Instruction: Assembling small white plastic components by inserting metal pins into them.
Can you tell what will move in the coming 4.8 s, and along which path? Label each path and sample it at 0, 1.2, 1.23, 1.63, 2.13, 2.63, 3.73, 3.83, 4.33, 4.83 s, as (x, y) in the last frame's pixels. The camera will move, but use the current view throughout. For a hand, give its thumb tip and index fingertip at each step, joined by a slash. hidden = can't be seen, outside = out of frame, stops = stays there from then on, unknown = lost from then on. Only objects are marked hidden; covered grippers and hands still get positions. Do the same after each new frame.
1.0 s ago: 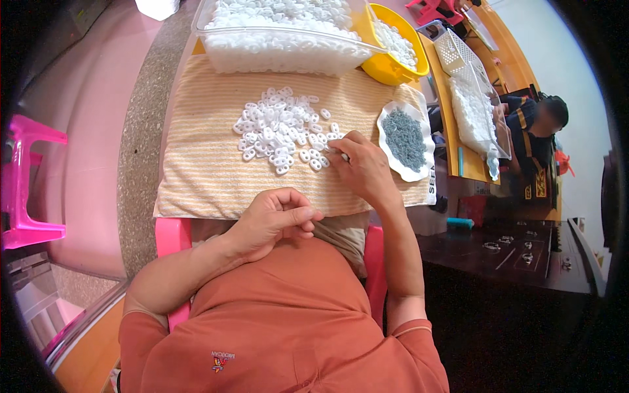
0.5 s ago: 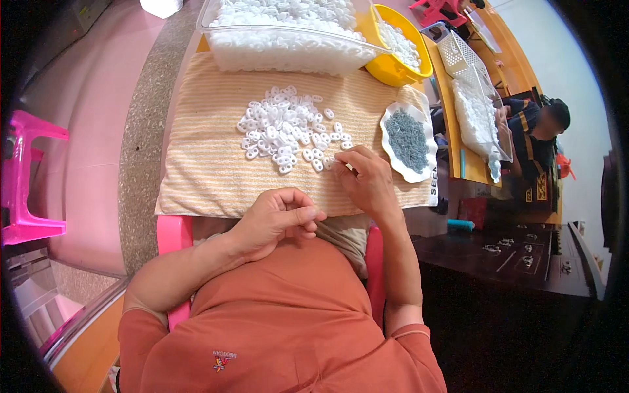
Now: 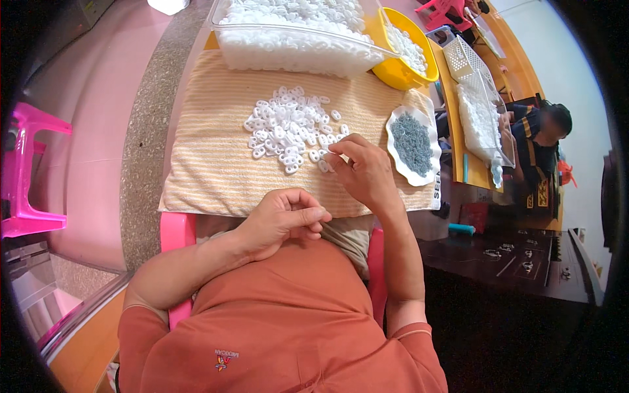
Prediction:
right hand: (335, 157)/(337, 150) (322, 136)/(324, 134) (322, 136)/(324, 133) (322, 135)/(323, 133) (325, 191)/(327, 194) (323, 200)/(318, 196) (379, 173)/(376, 170) (378, 173)/(375, 168) (383, 173)/(380, 166) (375, 173)/(378, 173)

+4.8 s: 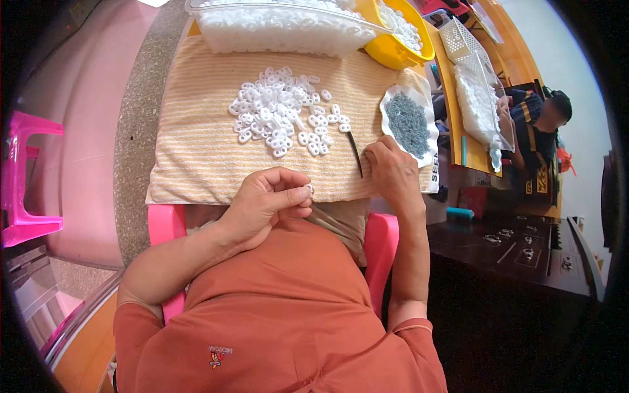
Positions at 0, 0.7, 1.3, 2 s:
right hand: (369, 156)/(373, 155) (367, 157)/(370, 158) (368, 154)/(366, 153) (340, 174)/(340, 172)

